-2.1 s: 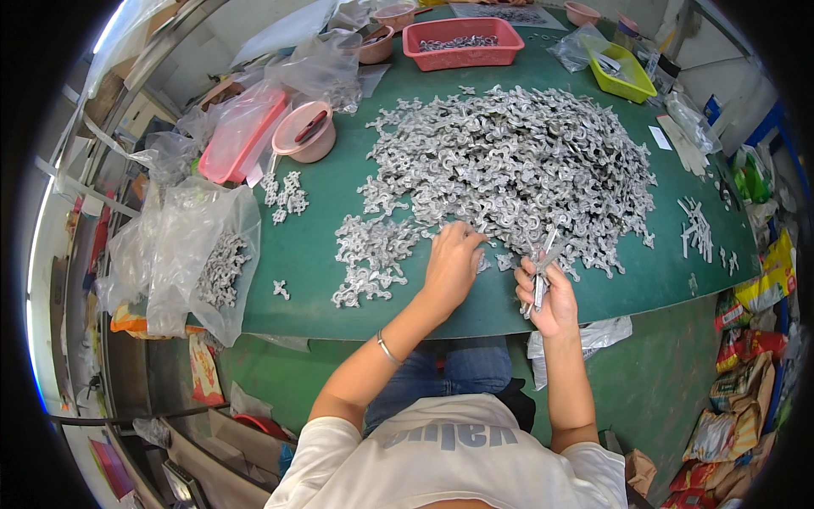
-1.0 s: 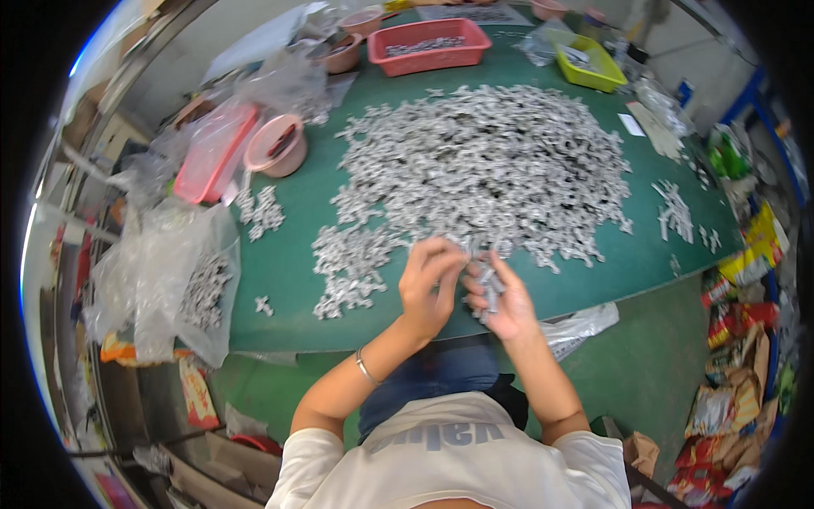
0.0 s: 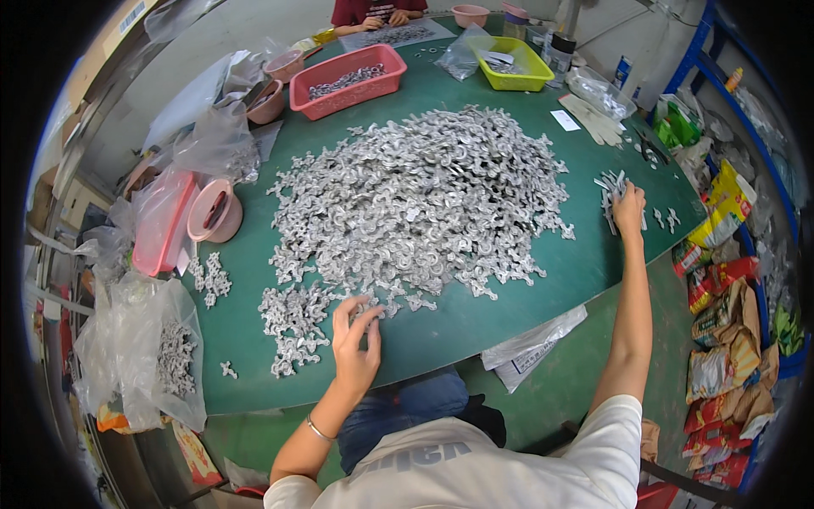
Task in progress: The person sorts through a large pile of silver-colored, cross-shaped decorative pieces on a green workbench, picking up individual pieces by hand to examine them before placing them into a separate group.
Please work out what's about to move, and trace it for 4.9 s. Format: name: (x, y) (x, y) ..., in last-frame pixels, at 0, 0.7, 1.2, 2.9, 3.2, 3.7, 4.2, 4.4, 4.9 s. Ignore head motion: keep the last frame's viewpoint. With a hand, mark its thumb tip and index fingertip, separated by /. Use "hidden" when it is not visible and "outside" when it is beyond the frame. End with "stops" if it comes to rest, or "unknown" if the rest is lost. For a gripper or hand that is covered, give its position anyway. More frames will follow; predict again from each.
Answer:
silver cross-shaped piece: hidden hidden hidden (324, 375) (269, 381) (293, 379) stops
silver cross-shaped piece: hidden hidden hidden hidden hidden (323, 361) (319, 371) (322, 375) (316, 379)
left hand: (371, 325)/(378, 312) (316, 308)/(300, 280) (310, 359)/(307, 340) (312, 379)/(309, 364) (262, 367)/(269, 363) (310, 374)/(301, 347) (315, 385)/(313, 364) (313, 382)/(314, 369) (300, 369)/(313, 368)
right hand: (616, 194)/(627, 182) (408, 298)/(407, 285) (342, 310)/(335, 299) (345, 374)/(339, 369) (344, 312)/(342, 303) (336, 365)/(334, 357) (339, 375)/(332, 365) (337, 374)/(336, 376) (334, 373)/(331, 384)

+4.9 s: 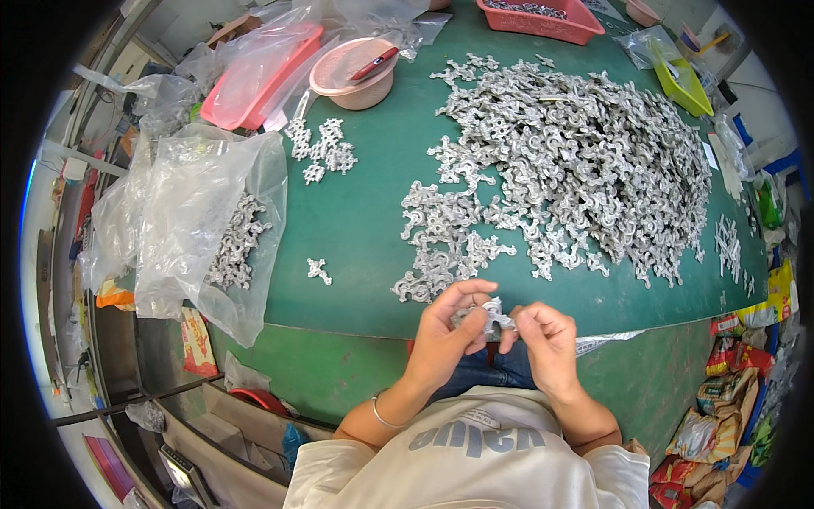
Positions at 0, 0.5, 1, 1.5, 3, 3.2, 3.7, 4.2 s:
silver cross-shaped piece: (318, 270) (318, 270) (338, 264) (402, 330) (448, 338) (449, 338) hidden hidden
silver cross-shaped piece: (460, 318) (385, 296) (329, 278) (402, 332) (445, 342) (445, 341) hidden hidden
silver cross-shaped piece: (493, 318) (401, 294) (332, 274) (406, 325) (452, 334) (453, 334) hidden hidden
silver cross-shaped piece: hidden hidden hidden (448, 298) (507, 319) (509, 320) (430, 298) hidden
left hand: (478, 300)/(491, 303) (306, 266)/(298, 255) (340, 264)/(337, 254) (439, 314)/(431, 282) (494, 338)/(495, 289) (496, 338)/(497, 287) (440, 290)/(442, 273) (338, 255)/(329, 236)
right hand: (522, 316)/(509, 328) (450, 310)/(447, 277) (438, 323)/(434, 298) (454, 329)/(455, 312) (517, 355)/(511, 344) (521, 356)/(514, 345) (458, 327)/(460, 316) (478, 264)/(486, 238)

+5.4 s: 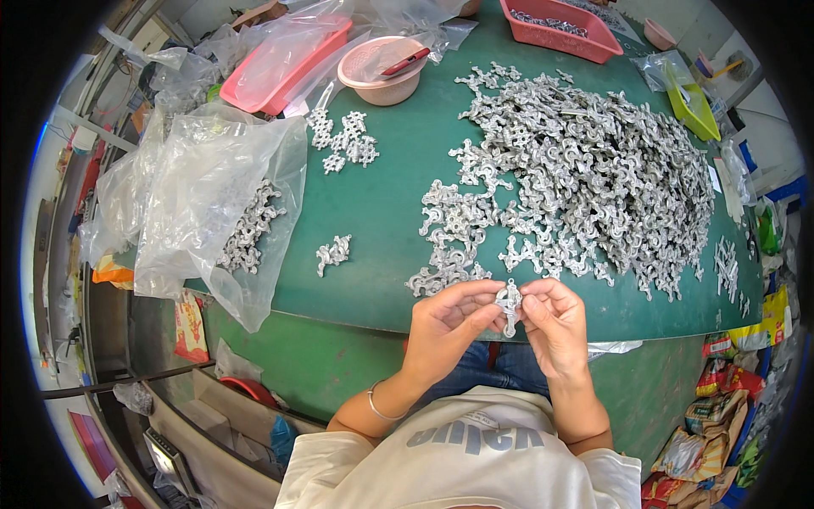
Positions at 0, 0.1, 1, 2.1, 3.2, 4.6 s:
silver cross-shaped piece: (510, 304) (510, 305) (518, 321) (521, 318) (560, 340) (573, 350)
left hand: (493, 311)/(500, 284) (494, 312)/(500, 285) (509, 337)/(511, 284) (510, 332)/(508, 287) (545, 359)/(561, 307) (557, 370)/(568, 314)
right hand: (528, 301)/(522, 290) (529, 302)/(525, 289) (536, 313)/(530, 301) (527, 349)/(538, 329) (568, 347)/(577, 321) (597, 338)/(579, 328)

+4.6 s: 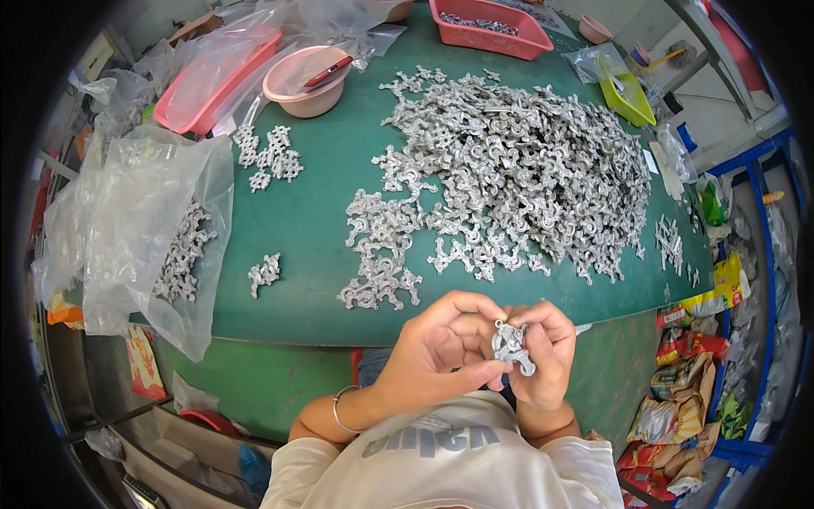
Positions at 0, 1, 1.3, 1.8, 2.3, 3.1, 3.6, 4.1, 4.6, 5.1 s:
silver cross-shaped piece: (510, 345) (508, 345) (508, 345) (498, 322) (498, 322) (473, 318) (275, 261) hidden hidden hidden
silver cross-shaped piece: hidden hidden hidden hidden hidden hidden hidden (439, 310) (449, 323) (457, 319)
left hand: (497, 367)/(500, 310) (497, 372)/(493, 318) (497, 370)/(492, 318) (485, 339)/(482, 299) (473, 336)/(480, 299) (452, 325)/(456, 300) (268, 263)/(272, 247) (417, 326)/(425, 297) (429, 334)/(432, 315) (427, 331)/(438, 329)
right hand: (534, 330)/(514, 323) (528, 321)/(508, 326) (529, 321)/(508, 328) (526, 336)/(519, 315) (507, 342)/(522, 331) (481, 340)/(490, 330) (440, 273)/(451, 253) (458, 296)/(431, 319) (471, 308)/(451, 335) (477, 314)/(460, 307)

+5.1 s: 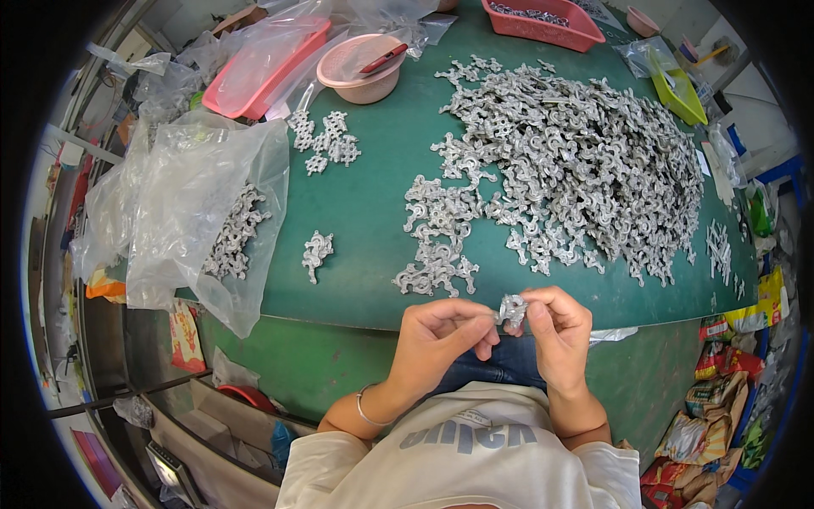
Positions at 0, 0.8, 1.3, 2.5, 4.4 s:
silver cross-shaped piece: (511, 310) (518, 332) (518, 332) (321, 247) hidden
silver cross-shaped piece: hidden hidden hidden (522, 238) (510, 308)
left hand: (481, 320)/(492, 319) (493, 346)/(498, 329) (495, 352)/(494, 332) (326, 269)/(319, 253) (493, 322)/(499, 285)
right hand: (532, 306)/(515, 298) (533, 328)/(516, 311) (535, 327)/(516, 309) (524, 247)/(527, 239) (525, 322)/(527, 305)

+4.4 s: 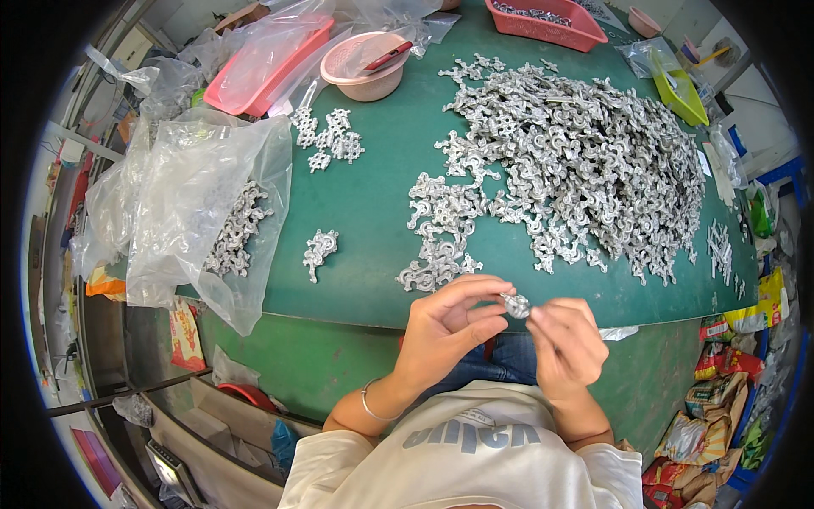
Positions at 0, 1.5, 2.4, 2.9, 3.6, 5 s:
silver cross-shaped piece: hidden (495, 258) (496, 297) (499, 299) (491, 305) (442, 308)
left hand: (499, 319)/(506, 282) (438, 275)/(441, 248) (482, 307)/(489, 278) (483, 310)/(490, 280) (478, 318)/(483, 280) (435, 294)/(448, 286)
right hand: (531, 319)/(533, 302) (520, 260)/(507, 265) (522, 306)/(514, 300) (523, 313)/(516, 304) (515, 326)/(519, 315) (494, 250)/(497, 232)

